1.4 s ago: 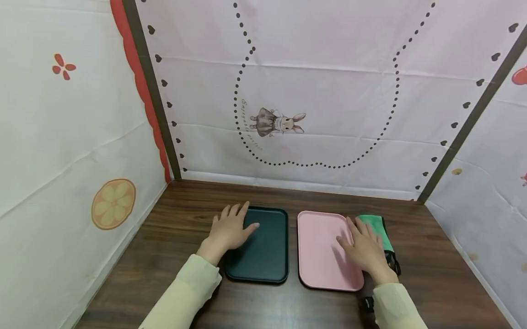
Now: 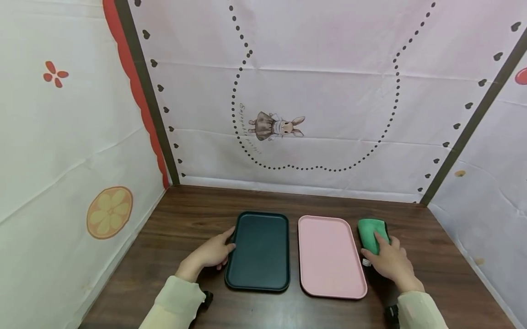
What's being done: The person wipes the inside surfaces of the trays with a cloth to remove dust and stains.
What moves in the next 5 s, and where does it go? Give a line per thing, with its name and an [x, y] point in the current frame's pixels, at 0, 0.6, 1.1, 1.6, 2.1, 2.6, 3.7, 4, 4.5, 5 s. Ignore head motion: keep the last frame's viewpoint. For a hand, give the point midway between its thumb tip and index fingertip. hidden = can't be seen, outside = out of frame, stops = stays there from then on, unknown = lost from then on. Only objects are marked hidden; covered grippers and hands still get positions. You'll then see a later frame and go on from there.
green cleaning cloth: [373, 237] [372, 236] [373, 236] [373, 233] [357, 227] [339, 228] [297, 229] [289, 229] [280, 229] [277, 230]
right hand: [358, 238] [358, 238] [361, 236] [361, 233] [345, 229] [327, 232] [286, 233] [279, 233] [270, 232] [267, 233]

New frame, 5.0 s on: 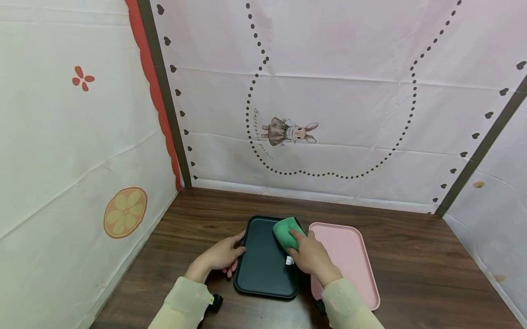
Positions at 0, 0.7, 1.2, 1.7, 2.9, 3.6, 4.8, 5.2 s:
green cleaning cloth: [289, 235] [286, 234] [285, 233] [281, 231] [271, 229] [266, 228] [262, 231] [261, 234]
right hand: [278, 238] [275, 238] [273, 237] [270, 235] [257, 232] [251, 233] [248, 238] [248, 242]

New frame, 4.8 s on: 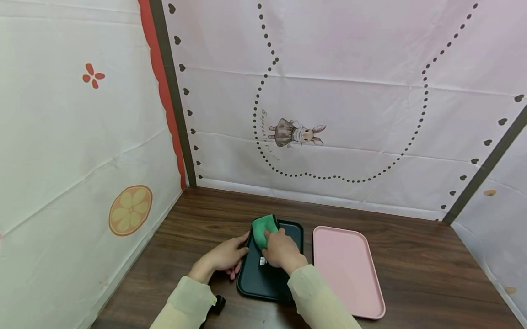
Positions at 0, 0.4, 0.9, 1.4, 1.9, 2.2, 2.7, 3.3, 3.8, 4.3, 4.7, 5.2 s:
green cleaning cloth: [266, 232] [265, 235] [264, 240] [263, 244] [262, 249] [261, 253] [260, 257] [259, 263] [258, 267] stops
right hand: [253, 239] [252, 243] [252, 247] [251, 253] [250, 258] [249, 261] [249, 268] [248, 276] [247, 280] stops

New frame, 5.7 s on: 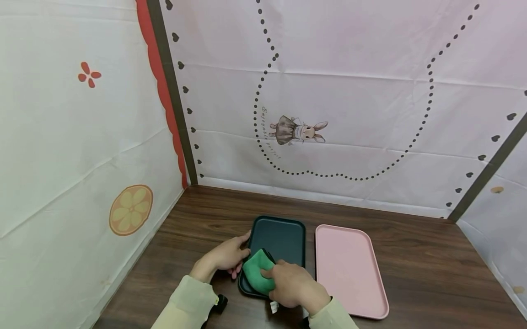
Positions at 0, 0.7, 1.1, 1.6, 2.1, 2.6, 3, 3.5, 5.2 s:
green cleaning cloth: [260, 271] [268, 273] [275, 274] [284, 275] [286, 275] [287, 271] [287, 265] [288, 258] [289, 239]
right hand: [252, 283] [261, 284] [269, 285] [278, 286] [281, 285] [281, 279] [280, 273] [281, 266] [281, 245]

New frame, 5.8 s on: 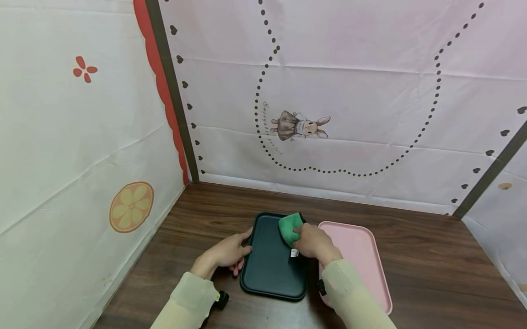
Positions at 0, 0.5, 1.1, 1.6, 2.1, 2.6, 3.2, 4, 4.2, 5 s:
green cleaning cloth: [291, 229] [292, 227] [289, 227] [287, 226] [282, 226] [279, 226] [276, 226] [272, 229] [271, 230] [268, 238]
right hand: [283, 236] [282, 232] [279, 231] [275, 231] [270, 231] [266, 230] [262, 230] [260, 235] [260, 236] [258, 245]

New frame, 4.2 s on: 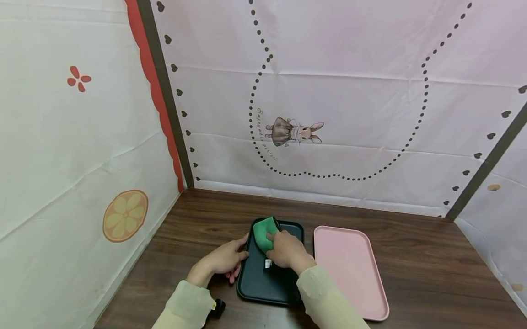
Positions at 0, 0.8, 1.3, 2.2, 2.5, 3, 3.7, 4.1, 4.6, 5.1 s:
green cleaning cloth: [267, 235] [264, 243] [263, 247] [262, 256] [261, 259] [261, 265] [258, 270] [258, 271] [258, 272] [262, 273]
right hand: [256, 242] [254, 251] [253, 255] [249, 266] [249, 269] [247, 277] [247, 283] [248, 283] [250, 283] [254, 283]

